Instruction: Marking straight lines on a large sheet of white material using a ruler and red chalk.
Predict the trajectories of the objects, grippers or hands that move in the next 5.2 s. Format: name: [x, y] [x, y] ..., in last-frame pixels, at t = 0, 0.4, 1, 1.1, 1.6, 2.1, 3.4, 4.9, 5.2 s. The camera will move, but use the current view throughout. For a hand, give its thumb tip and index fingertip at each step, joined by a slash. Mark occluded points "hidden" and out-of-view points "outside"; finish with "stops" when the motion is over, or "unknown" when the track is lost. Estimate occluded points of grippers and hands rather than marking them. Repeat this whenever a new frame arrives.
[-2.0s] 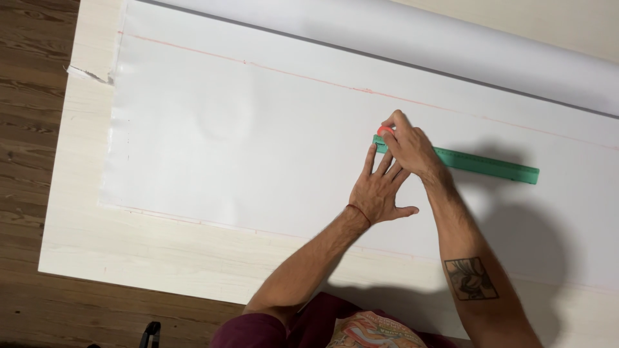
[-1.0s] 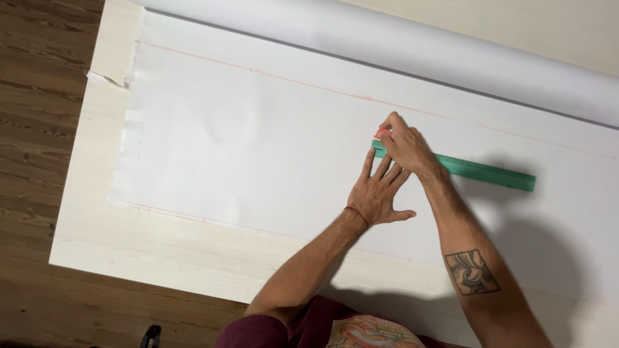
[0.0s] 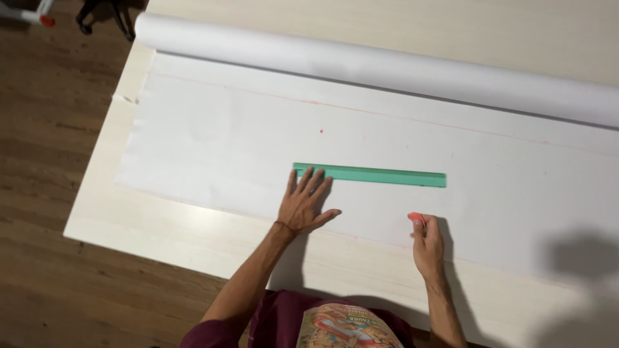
green plastic ruler: [369, 175] [326, 154] [308, 138] [308, 138] [308, 136] [309, 136] [302, 132] [298, 130] [298, 130]
red chalk: [416, 217] [351, 184] [331, 161] [331, 160] [331, 161] [332, 162] [295, 127] [288, 121] [289, 120]
left hand: [341, 214]/[332, 178] [291, 189]/[288, 155] [276, 173]/[274, 138] [276, 172]/[273, 137] [277, 170]/[274, 136] [279, 170]/[274, 135] stops
right hand: [418, 220]/[416, 218] [347, 185]/[354, 182] [327, 162]/[333, 163] [327, 161]/[333, 163] [327, 162]/[334, 163] [329, 162]/[335, 163] [296, 129]/[301, 121] [285, 121]/[288, 116] [286, 122]/[289, 116]

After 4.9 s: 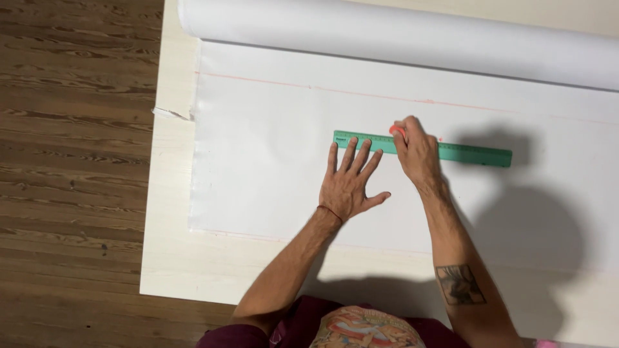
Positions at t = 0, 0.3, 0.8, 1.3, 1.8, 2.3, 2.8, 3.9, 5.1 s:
green plastic ruler: [423, 149] [423, 148] [424, 151] [419, 149] [418, 149] [418, 149] [422, 151] [333, 144] [320, 138]
red chalk: [397, 130] [397, 129] [382, 117] [345, 127] [343, 123] [344, 123] [357, 118] [352, 167] [341, 163]
left hand: [392, 195]/[381, 151] [392, 194]/[381, 150] [391, 197]/[380, 152] [388, 197]/[378, 152] [387, 197]/[378, 153] [387, 197]/[378, 152] [389, 197]/[379, 153] [304, 191]/[291, 147] [291, 184]/[276, 141]
right hand: [394, 132]/[395, 123] [393, 132]/[396, 123] [382, 120]/[385, 107] [342, 130]/[344, 122] [343, 129]/[343, 120] [341, 128]/[342, 122] [358, 122]/[360, 107] [347, 169]/[353, 164] [337, 166]/[343, 162]

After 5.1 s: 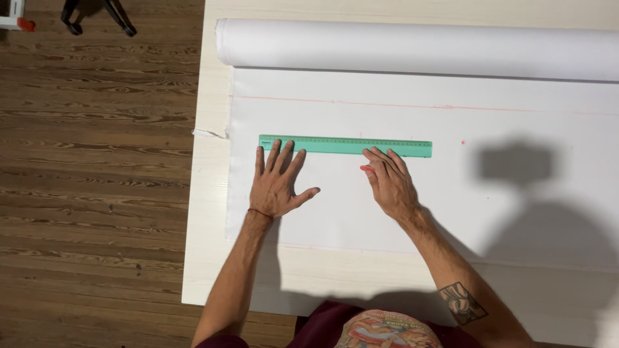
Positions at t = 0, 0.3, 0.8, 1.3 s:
red chalk: [367, 168] [370, 167] [359, 150] [315, 135]
right hand: [364, 172]/[369, 168] [366, 170]/[369, 165] [357, 154]/[360, 151] [314, 136]/[317, 133]

